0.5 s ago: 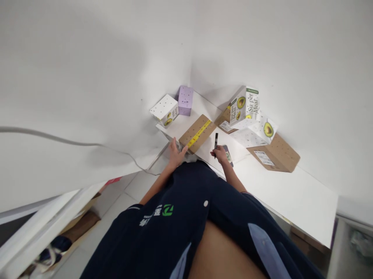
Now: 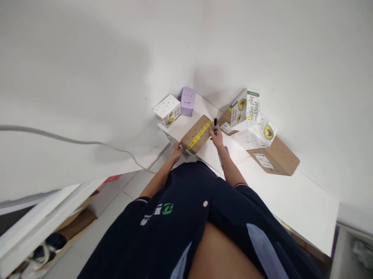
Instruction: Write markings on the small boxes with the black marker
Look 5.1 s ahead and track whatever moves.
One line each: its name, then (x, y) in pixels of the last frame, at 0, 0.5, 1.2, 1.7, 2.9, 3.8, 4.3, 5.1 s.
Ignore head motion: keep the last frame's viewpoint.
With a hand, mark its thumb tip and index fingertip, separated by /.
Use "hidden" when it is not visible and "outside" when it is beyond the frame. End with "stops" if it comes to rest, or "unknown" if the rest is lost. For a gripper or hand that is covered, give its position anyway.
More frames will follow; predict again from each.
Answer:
black marker: (216, 129) (216, 127) (213, 133) (216, 133) (228, 133) (207, 143) (206, 142) (219, 140)
left hand: (188, 146)/(186, 143) (187, 140)/(185, 139) (192, 144)/(189, 133) (190, 135)/(187, 132) (201, 155)/(204, 145) (201, 152)/(201, 143) (200, 151)/(201, 143) (200, 153)/(201, 146)
right hand: (211, 129)/(213, 125) (210, 124)/(206, 131) (208, 134)/(207, 139) (207, 136)/(208, 134) (224, 129)/(217, 132) (198, 138)/(199, 139) (198, 137)/(199, 139) (213, 142)/(214, 143)

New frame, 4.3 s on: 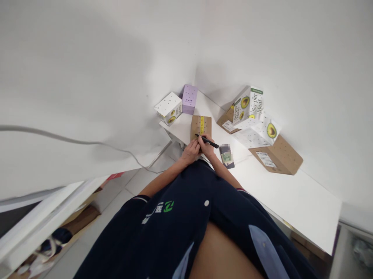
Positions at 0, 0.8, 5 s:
black marker: (207, 141) (220, 138) hidden
smartphone: (227, 156) (227, 156) (205, 144)
right hand: (199, 136)/(200, 137) (215, 141)/(215, 142) (211, 141)/(200, 141)

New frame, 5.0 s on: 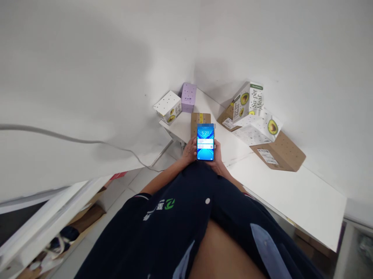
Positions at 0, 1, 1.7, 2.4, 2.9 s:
brown cardboard box with yellow tape stripe: (200, 127) (201, 131) (202, 114) (200, 96) (199, 95)
black marker: hidden (211, 140) (212, 147) (222, 152) (263, 128)
smartphone: (205, 142) (232, 157) stops
left hand: (199, 146)/(202, 143) (201, 150)/(202, 143) (199, 130)/(201, 123) (203, 116)/(211, 114) (209, 126)/(215, 119)
right hand: (212, 139)/(200, 139) (218, 147)/(222, 144) (210, 152)/(212, 150) (217, 156)/(221, 156) (251, 125)/(265, 122)

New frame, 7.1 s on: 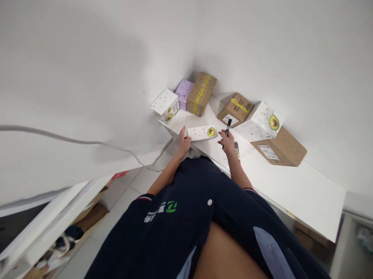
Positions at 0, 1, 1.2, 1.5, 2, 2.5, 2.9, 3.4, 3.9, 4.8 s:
black marker: (227, 133) (214, 135) (212, 135) (210, 135) (210, 135) (216, 132) (218, 131) (221, 138) (211, 139) (211, 139)
smartphone: (235, 152) (235, 152) (235, 152) (235, 152) (235, 152) (235, 152) (235, 152) (235, 152) (235, 152) (227, 151)
left hand: (190, 138)/(186, 127) (199, 144)/(199, 138) stops
right hand: (220, 134)/(221, 132) (203, 132)/(205, 132) (202, 133)/(202, 133) (201, 133)/(201, 134) (200, 133)/(201, 134) (204, 128)/(206, 132) (207, 125)/(208, 130) (216, 141)/(217, 143) (216, 143)/(218, 142) (227, 147)/(228, 147)

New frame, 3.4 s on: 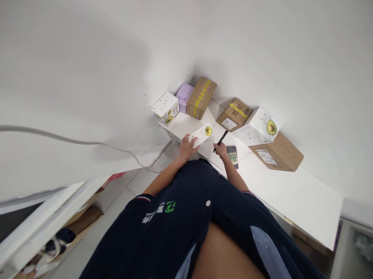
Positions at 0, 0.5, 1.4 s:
black marker: (220, 141) (211, 142) (211, 142)
right hand: (215, 144)/(216, 146) (215, 146)/(217, 146) (225, 151)/(227, 151)

